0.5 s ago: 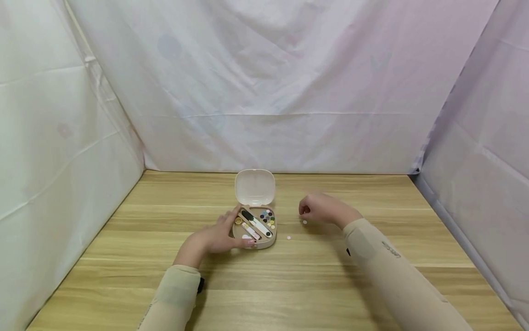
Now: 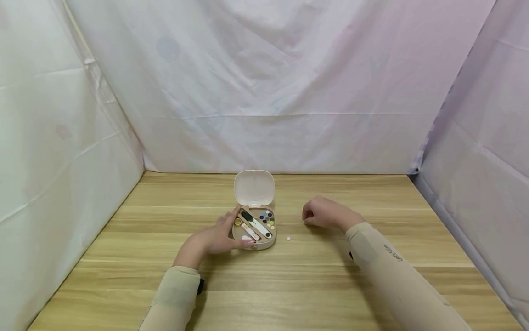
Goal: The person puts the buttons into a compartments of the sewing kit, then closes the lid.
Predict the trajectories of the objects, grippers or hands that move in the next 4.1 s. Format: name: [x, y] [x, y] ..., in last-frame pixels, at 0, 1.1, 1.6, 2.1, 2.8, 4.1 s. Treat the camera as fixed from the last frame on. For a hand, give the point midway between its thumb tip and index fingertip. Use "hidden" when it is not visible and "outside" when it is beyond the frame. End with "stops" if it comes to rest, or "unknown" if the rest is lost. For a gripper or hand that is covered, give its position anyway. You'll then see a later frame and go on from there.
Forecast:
small white button: [304, 222] [308, 229] [307, 227] [307, 227] [288, 216] [256, 214]
right hand: [306, 225] [311, 232] [310, 231] [309, 231] [291, 219] [258, 217]

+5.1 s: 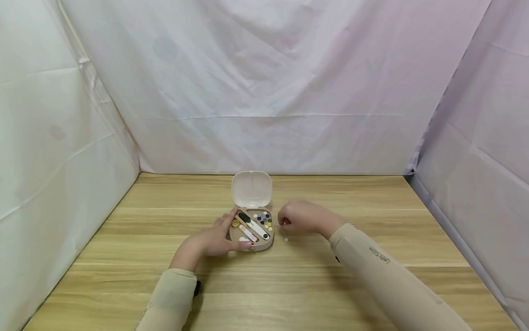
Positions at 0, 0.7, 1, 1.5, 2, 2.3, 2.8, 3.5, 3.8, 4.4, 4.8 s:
small white button: [286, 239] [286, 240] [286, 240] [286, 240] [283, 235] [281, 231] [277, 226] hidden hidden hidden [259, 214]
right hand: [284, 229] [287, 243] [288, 243] [288, 243] [290, 246] [290, 246] [281, 228] [266, 216] [262, 216] stops

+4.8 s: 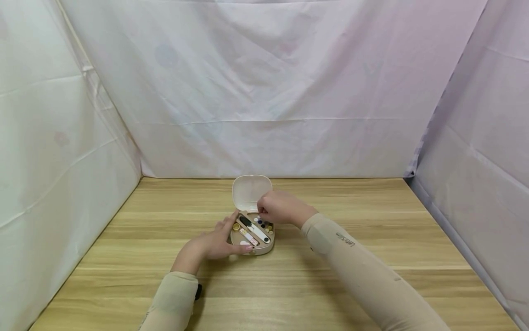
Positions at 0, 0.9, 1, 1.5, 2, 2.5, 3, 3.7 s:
white sewing kit case with hinged lid: [252, 227] [254, 227] [254, 227] [268, 229] [278, 232] [288, 235] stops
right hand: [262, 218] [264, 230] [265, 231] [281, 240] [294, 245] [305, 250] [303, 250] [310, 191]

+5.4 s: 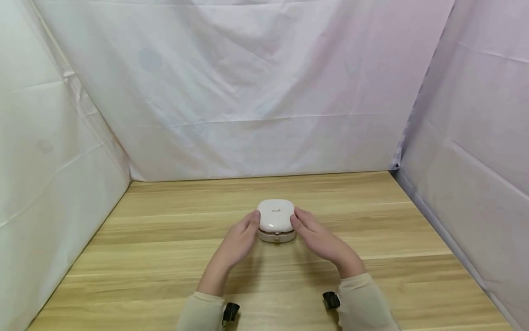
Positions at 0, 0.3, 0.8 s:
left hand: [259, 213] [262, 213] [269, 220]

